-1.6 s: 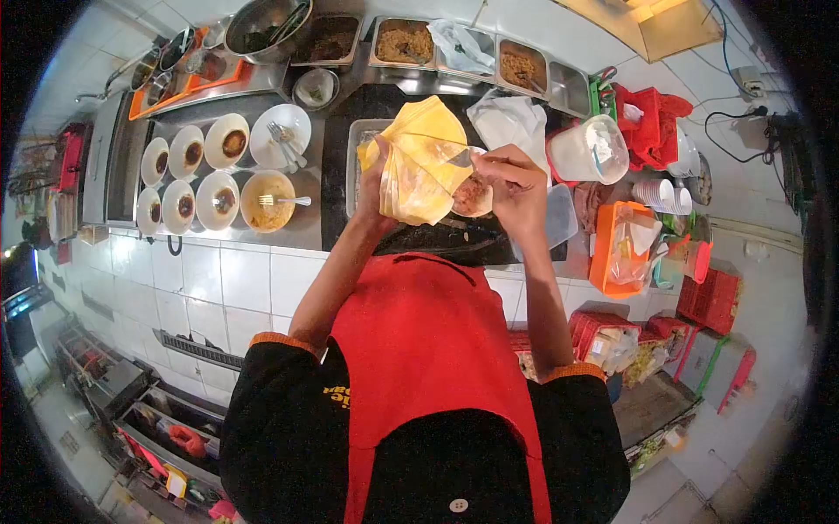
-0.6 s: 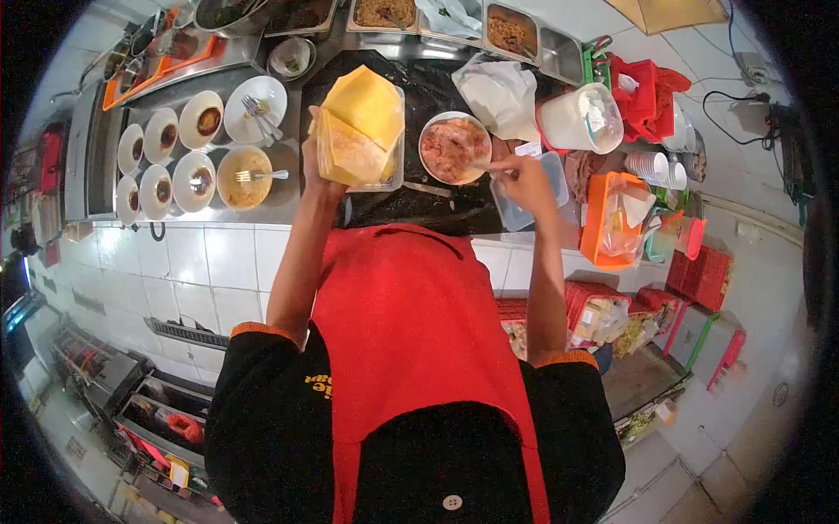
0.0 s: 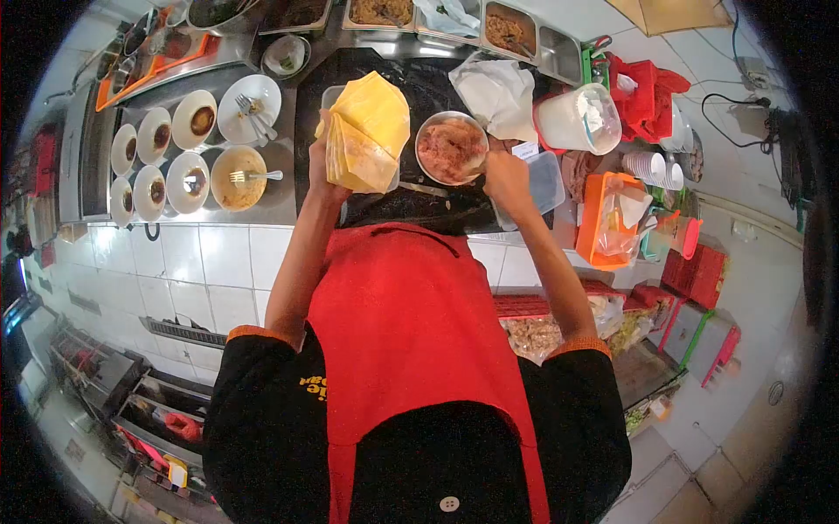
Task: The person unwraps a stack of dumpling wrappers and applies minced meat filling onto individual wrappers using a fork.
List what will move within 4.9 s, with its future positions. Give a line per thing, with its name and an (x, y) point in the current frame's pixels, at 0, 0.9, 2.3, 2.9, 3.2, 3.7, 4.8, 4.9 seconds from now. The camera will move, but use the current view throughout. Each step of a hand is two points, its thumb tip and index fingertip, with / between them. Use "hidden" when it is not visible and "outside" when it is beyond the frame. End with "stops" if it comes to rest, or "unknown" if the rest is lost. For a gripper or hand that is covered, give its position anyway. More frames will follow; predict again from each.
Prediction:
stack of yellow dumpling wrappers: (364, 134) (362, 135) (403, 136) (425, 149) (386, 135) (364, 133) (380, 139) (396, 141)
metal fork: (477, 160) (484, 157) (443, 119) (470, 141) (430, 175) (477, 162) (485, 126) (473, 121)
left hand: (320, 115)/(359, 108) (320, 118)/(354, 112) (360, 109)/(405, 104) (393, 119)/(432, 122) (343, 105)/(389, 104) (318, 113)/(360, 102) (338, 112)/(379, 109) (358, 110)/(401, 110)
right hand: (491, 176)/(485, 170) (503, 168)/(502, 163) (486, 145)/(465, 127) (454, 154)/(465, 140) (455, 187)/(442, 162) (491, 172)/(483, 168) (513, 142)/(501, 130) (496, 137)/(484, 120)

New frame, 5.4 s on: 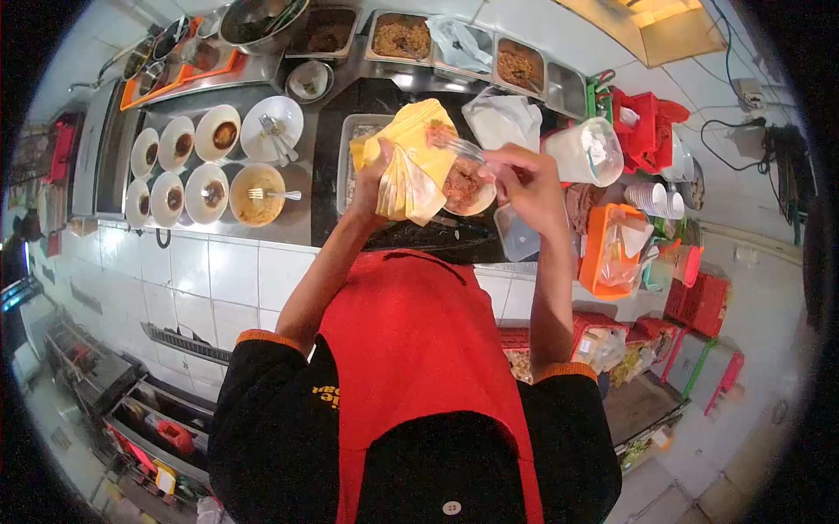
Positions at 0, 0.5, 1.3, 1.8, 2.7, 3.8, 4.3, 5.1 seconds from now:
stack of yellow dumpling wrappers: (413, 161) (410, 157) (405, 163) (417, 171) (375, 161) (381, 165) (382, 167) (422, 171)
metal fork: (469, 149) (464, 158) (451, 183) (468, 169) (481, 201) (482, 183) (493, 183) (472, 151)
left hand: (382, 139)/(413, 138) (361, 134)/(409, 130) (368, 134)/(412, 133) (384, 139)/(424, 141) (322, 147)/(361, 139) (341, 145)/(378, 139) (347, 145)/(380, 143) (389, 140)/(426, 142)
right hand: (496, 170)/(484, 159) (482, 172)/(469, 158) (459, 203)/(460, 178) (463, 176)/(467, 164) (492, 203)/(490, 199) (495, 191)/(495, 193) (503, 187)/(504, 192) (493, 166)/(485, 153)

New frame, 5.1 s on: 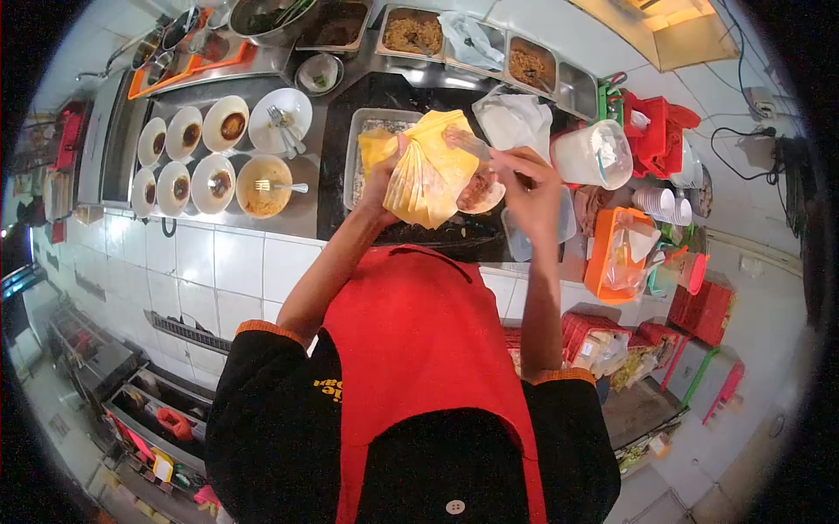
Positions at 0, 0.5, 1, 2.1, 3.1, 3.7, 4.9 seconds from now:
stack of yellow dumpling wrappers: (430, 168) (426, 161) (411, 151) (380, 152) (387, 157) (422, 162) (412, 146)
metal fork: (481, 149) (479, 149) (472, 155) (495, 201) (489, 183) (480, 142) (498, 157)
left hand: (398, 135)/(435, 138) (396, 138)/(426, 136) (363, 124)/(415, 120) (332, 134)/(369, 129) (347, 136)/(383, 133) (385, 132)/(426, 134) (363, 119)/(413, 117)
right hand: (502, 165)/(494, 151) (508, 167)/(493, 154) (502, 173)/(490, 156) (506, 205)/(506, 199) (500, 192)/(501, 191) (503, 158)/(493, 144) (511, 174)/(507, 155)

